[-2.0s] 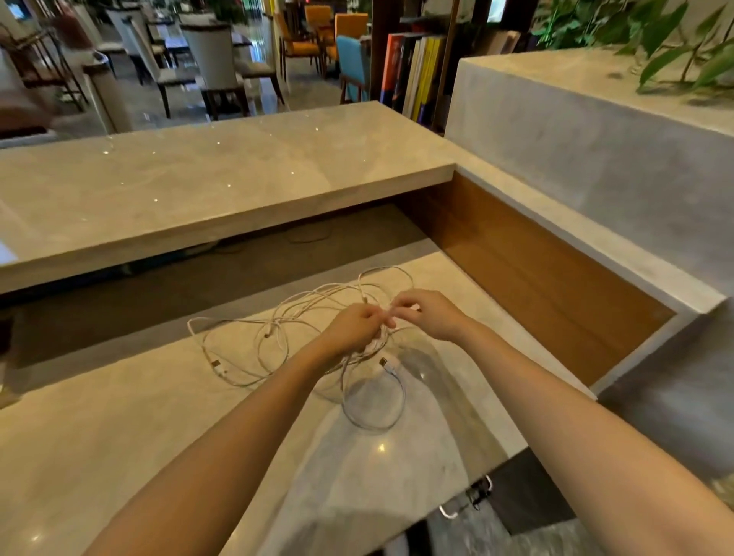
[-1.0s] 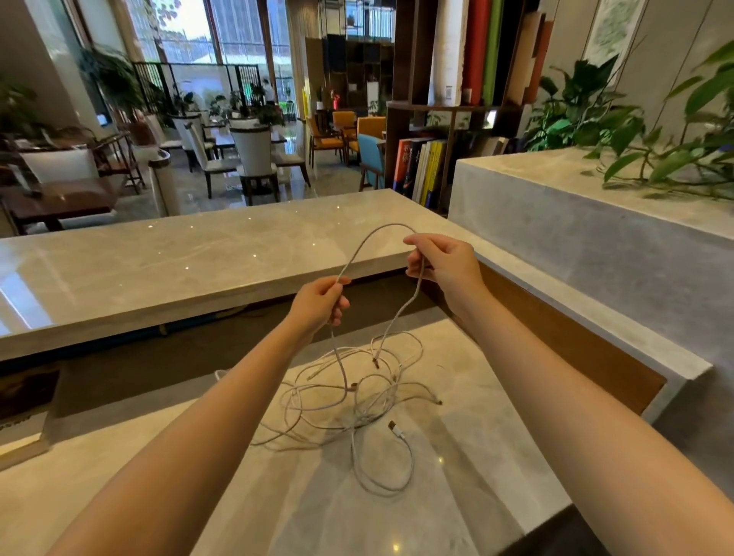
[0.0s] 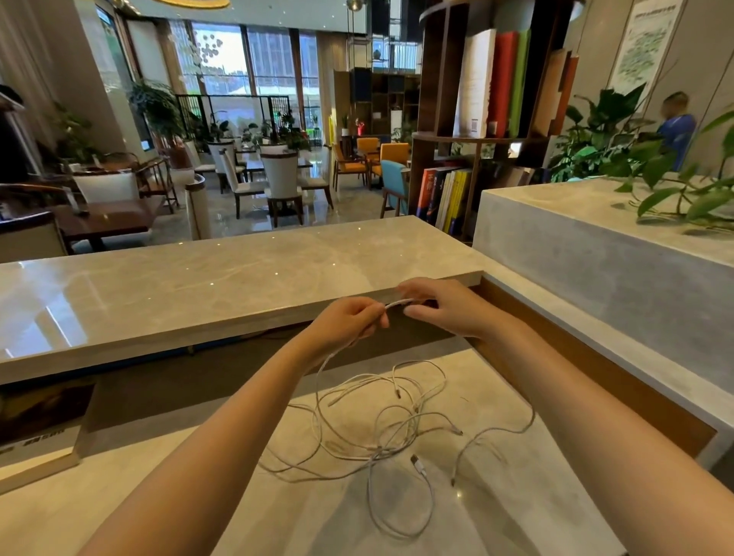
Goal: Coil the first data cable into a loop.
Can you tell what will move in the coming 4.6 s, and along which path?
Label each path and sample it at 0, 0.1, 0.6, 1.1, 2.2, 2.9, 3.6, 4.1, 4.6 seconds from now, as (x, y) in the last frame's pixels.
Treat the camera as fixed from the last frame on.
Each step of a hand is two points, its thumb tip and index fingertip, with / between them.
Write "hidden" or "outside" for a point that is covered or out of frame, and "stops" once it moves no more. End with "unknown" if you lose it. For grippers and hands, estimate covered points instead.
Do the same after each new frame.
white USB data cable: (396, 304) (392, 296) (406, 296) (420, 251) (430, 275) (409, 307) (393, 306) (398, 316) (373, 319)
left hand: (383, 302)/(389, 325) (391, 289)/(395, 312) (391, 291)/(396, 313) (354, 277)/(371, 286) (410, 252)/(439, 257) (398, 278)/(409, 299) (372, 278)/(375, 286) (378, 295)/(389, 314) (344, 287)/(356, 302)
right hand: (404, 308)/(393, 292) (395, 295)/(385, 296) (416, 294)/(408, 288) (471, 253)/(462, 267) (457, 264)/(444, 275) (410, 272)/(405, 268) (419, 306)/(411, 315) (411, 296)/(397, 312) (420, 312)/(407, 322)

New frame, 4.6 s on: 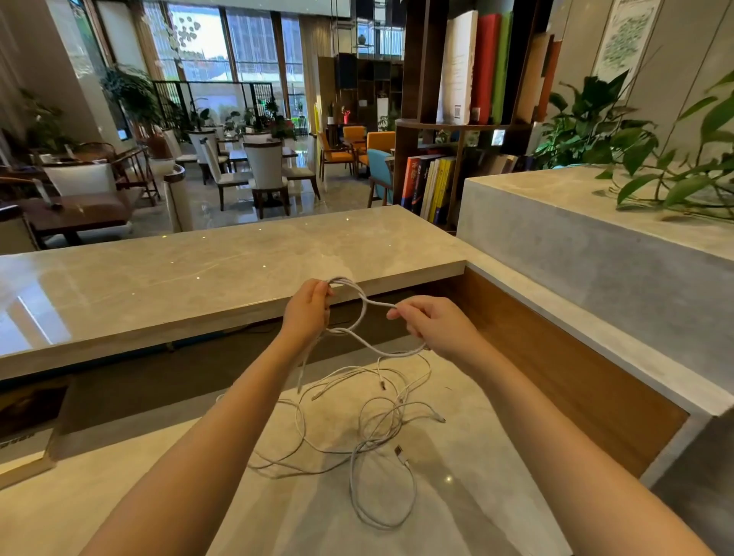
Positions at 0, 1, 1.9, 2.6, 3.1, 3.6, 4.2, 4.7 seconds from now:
white USB data cable: (353, 312) (348, 319) (363, 316) (376, 339) (367, 334) (355, 349) (354, 355) (363, 347)
left hand: (323, 280)/(336, 295) (315, 285)/(323, 296) (339, 305)/(358, 306) (356, 328)/(367, 330) (341, 311)/(359, 325) (352, 335)/(348, 345) (355, 327)/(356, 333) (354, 321)/(360, 326)
right hand: (400, 304)/(387, 314) (397, 323)/(387, 343) (363, 326)/(357, 318) (391, 337)/(386, 336) (373, 331)/(365, 339) (364, 324)/(359, 329) (382, 313)/(377, 318) (376, 317)/(360, 332)

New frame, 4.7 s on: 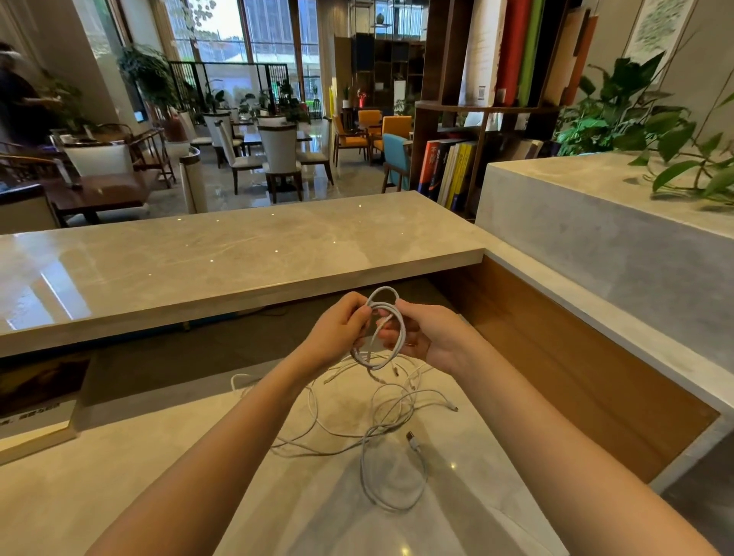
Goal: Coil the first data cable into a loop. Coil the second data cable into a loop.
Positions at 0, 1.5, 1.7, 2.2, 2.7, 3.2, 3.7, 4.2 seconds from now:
white USB data cable: (380, 332) (375, 326) (374, 335) (388, 348) (397, 344) (405, 340) (454, 399) (467, 434)
left hand: (370, 306)/(377, 311) (356, 315)/(367, 310) (352, 323)/(360, 317) (371, 331)/(381, 322) (367, 319)/(391, 319) (376, 340)/(383, 329) (421, 398)/(424, 388) (373, 450)/(381, 459)
right hand: (393, 302)/(377, 317) (389, 334)/(385, 327) (391, 338)/(381, 333) (403, 350)/(389, 349) (413, 342)/(402, 345) (418, 340)/(410, 340) (463, 404)/(461, 400) (484, 437)/(488, 449)

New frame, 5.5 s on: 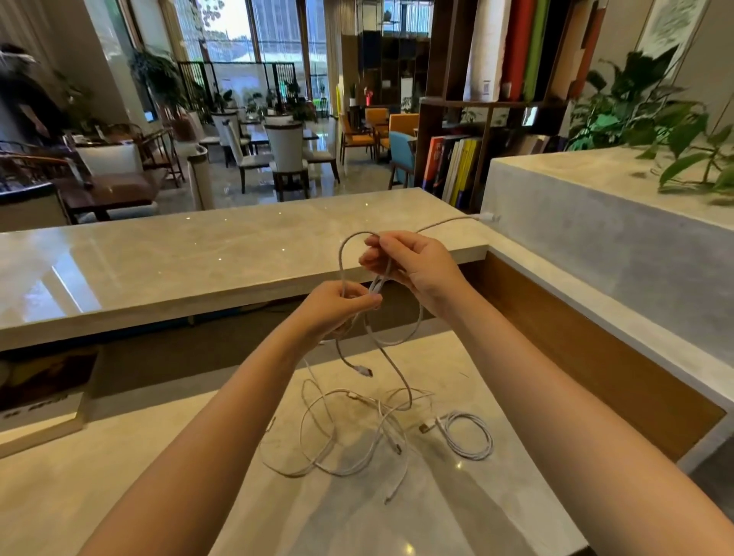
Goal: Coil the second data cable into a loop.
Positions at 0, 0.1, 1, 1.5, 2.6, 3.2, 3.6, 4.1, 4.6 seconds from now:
white USB data cable: (376, 292) (373, 292) (360, 313) (366, 299) (338, 317) (371, 307) (362, 289) (344, 296) (393, 251)
left hand: (383, 296)/(381, 308) (375, 293)/(376, 303) (357, 319)/(359, 324) (373, 306)/(379, 307) (334, 327)/(348, 338) (352, 327)/(364, 334) (353, 341)/(358, 346) (339, 293)/(361, 297) (350, 289)/(373, 298)
right hand: (382, 240)/(364, 240) (395, 243)/(386, 235) (385, 323)/(372, 328) (369, 323)/(362, 322) (392, 336)/(383, 328) (371, 313)/(365, 328) (400, 278)/(389, 291) (394, 342)/(392, 326) (422, 256)/(406, 271)

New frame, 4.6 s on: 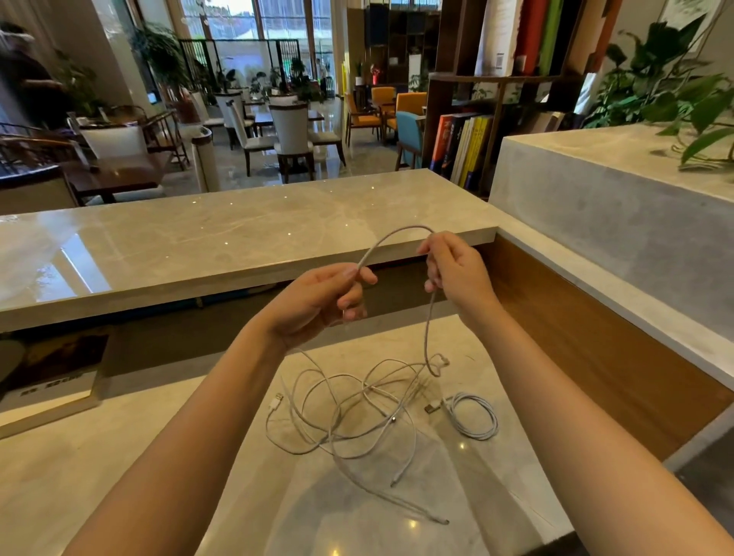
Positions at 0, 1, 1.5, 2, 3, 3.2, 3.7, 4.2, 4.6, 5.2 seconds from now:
white USB data cable: (401, 230) (396, 279) (404, 251) (381, 279) (398, 289) (390, 296) (383, 295) (383, 299) (367, 304) (336, 278)
left hand: (357, 269)/(380, 279) (378, 226)/(398, 243) (380, 216)/(404, 225) (393, 272)/(394, 288) (381, 262)/(397, 274) (369, 271)/(385, 280) (353, 264)/(369, 276) (348, 268)/(364, 266) (332, 268)/(347, 261) (291, 267)/(304, 257)
right hand: (430, 237)/(414, 252) (424, 272)/(415, 269) (447, 257)/(430, 272) (384, 296)/(386, 294) (405, 288)/(396, 287) (405, 293)/(392, 289) (402, 301)/(396, 313) (416, 304)/(412, 315) (409, 333)/(404, 358) (413, 312)/(397, 316)

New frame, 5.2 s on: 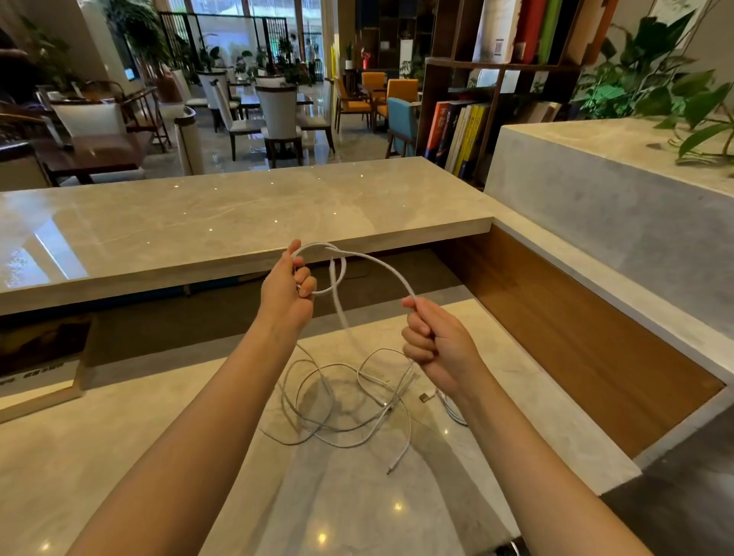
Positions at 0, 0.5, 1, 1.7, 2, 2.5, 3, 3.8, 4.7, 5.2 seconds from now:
white USB data cable: (335, 266) (356, 276) (369, 294) (381, 314) (378, 302) (384, 322) (384, 337) (376, 322) (373, 302) (384, 302)
left hand: (288, 254)/(301, 244) (323, 259)/(334, 247) (339, 283)/(351, 269) (368, 304)/(379, 303) (350, 279)/(373, 277) (359, 274)/(378, 289) (389, 312)/(394, 321) (360, 282)/(377, 294) (360, 271)/(367, 249) (362, 285)/(374, 274)
right hand: (414, 301)/(399, 306) (363, 310)/(356, 311) (380, 293)/(370, 290) (402, 313)/(400, 312) (402, 311)/(400, 304) (378, 285)/(371, 289) (393, 234)/(379, 242) (390, 298)/(378, 316) (416, 292)/(406, 306) (402, 314)/(387, 314)

